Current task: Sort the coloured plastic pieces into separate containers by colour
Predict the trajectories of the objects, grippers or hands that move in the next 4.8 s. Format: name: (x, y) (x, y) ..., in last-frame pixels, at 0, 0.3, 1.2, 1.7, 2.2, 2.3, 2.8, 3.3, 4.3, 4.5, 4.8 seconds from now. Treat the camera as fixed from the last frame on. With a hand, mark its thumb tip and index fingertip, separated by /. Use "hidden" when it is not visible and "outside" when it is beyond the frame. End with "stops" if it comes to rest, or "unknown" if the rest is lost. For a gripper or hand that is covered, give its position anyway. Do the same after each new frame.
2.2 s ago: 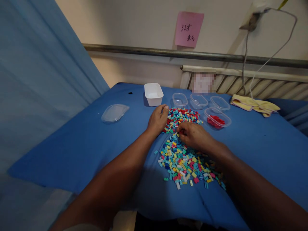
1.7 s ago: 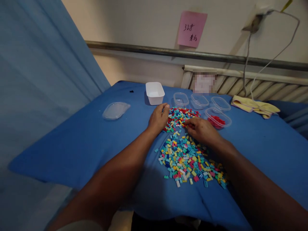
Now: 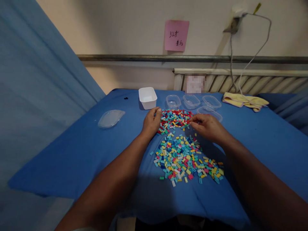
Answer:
left hand: (160, 109)/(161, 108) (171, 118)/(173, 115) (180, 134)/(182, 134) (173, 129)/(178, 128) (164, 122)/(168, 122) (162, 126)/(166, 127) (159, 135)/(160, 134) (160, 132)/(164, 134) stops
right hand: (192, 123)/(190, 123) (211, 112)/(210, 109) (194, 131)/(185, 128) (194, 131)/(184, 127) (195, 130)/(188, 130) (194, 131)/(187, 130) (192, 125)/(189, 126) stops

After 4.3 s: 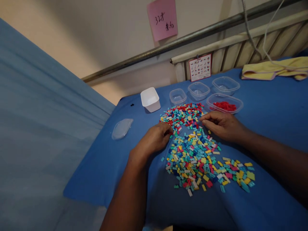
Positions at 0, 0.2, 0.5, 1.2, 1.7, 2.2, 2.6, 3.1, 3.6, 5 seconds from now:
small red plastic piece: hidden hidden hidden (168, 128) (191, 131) (194, 126) (196, 126) (225, 100) hidden hidden
left hand: (166, 136)/(173, 135) (168, 136)/(174, 136) (168, 135)/(173, 136) (166, 133)/(169, 134) (190, 133)/(192, 134) (196, 128)/(196, 123) (196, 130)/(200, 127) (198, 140)/(197, 140) (197, 136)/(195, 138) (173, 129)/(177, 128)
right hand: (203, 122)/(199, 123) (202, 122)/(200, 123) (202, 122)/(199, 122) (229, 101)/(225, 97) (193, 134)/(186, 131) (196, 128)/(193, 126) (196, 128)/(195, 125) (225, 103)/(222, 100) (228, 103)/(221, 101) (205, 130)/(198, 130)

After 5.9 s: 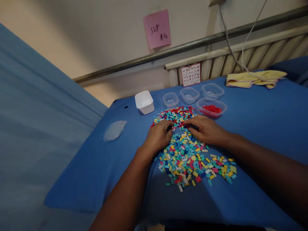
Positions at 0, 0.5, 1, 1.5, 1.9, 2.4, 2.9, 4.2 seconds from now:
small red plastic piece: hidden hidden hidden hidden hidden (187, 129) (191, 121) hidden
left hand: (171, 131)/(175, 126) (170, 131)/(175, 129) (171, 129)/(173, 131) (171, 129)/(173, 131) (171, 130)/(172, 132) (187, 129)/(187, 129) (181, 125)/(182, 120) (172, 133)/(178, 131)
right hand: (190, 129)/(183, 126) (192, 129)/(188, 131) (196, 134)/(191, 134) (195, 131)/(191, 130) (192, 132)/(189, 133) (188, 133)/(183, 130) (196, 123)/(191, 123) (189, 127)/(178, 125)

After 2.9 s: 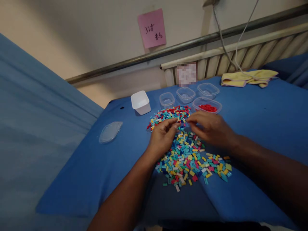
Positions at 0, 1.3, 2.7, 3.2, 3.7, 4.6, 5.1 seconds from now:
left hand: (177, 125)/(178, 120) (169, 133)/(175, 131) (162, 128)/(163, 130) (163, 128)/(167, 123) (178, 135)/(177, 122) (174, 138)/(172, 124) (182, 164)/(176, 143)
right hand: (192, 123)/(187, 123) (185, 127)/(175, 125) (207, 109)/(206, 107) (199, 117)/(194, 111) (180, 135)/(174, 124) (185, 148)/(179, 133) (197, 162)/(184, 138)

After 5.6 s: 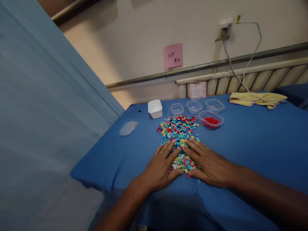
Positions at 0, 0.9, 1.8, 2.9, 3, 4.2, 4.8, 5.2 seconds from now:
left hand: (184, 174)/(181, 149) (172, 143)/(173, 141) (177, 131)/(179, 132) (177, 124)/(176, 124) (178, 123)/(177, 123) (174, 130)/(175, 131) (173, 132)/(175, 132) (173, 133)/(176, 134)
right hand: (188, 175)/(181, 149) (194, 143)/(190, 144) (197, 133)/(197, 141) (197, 134)/(197, 141) stops

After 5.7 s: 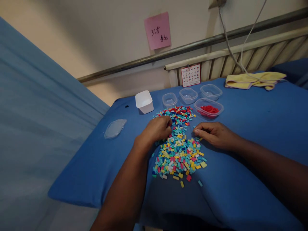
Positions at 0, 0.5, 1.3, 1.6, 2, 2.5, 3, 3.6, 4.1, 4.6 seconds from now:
left hand: (169, 130)/(171, 128) (189, 117)/(190, 114) (152, 124)/(152, 120) (155, 131)/(156, 130) (162, 124)/(164, 122) (161, 129)/(163, 133) (151, 129)/(157, 129) (154, 134)/(158, 134) (158, 132)/(162, 134) (164, 126)/(165, 125)
right hand: (195, 132)/(195, 138) (195, 130)/(195, 136) (193, 130)/(189, 121) (187, 129)/(186, 118) (171, 143)/(168, 131) (175, 139)/(171, 128) (188, 161)/(175, 148) (199, 135)/(192, 135) (197, 135)/(194, 139) (195, 128)/(196, 137)

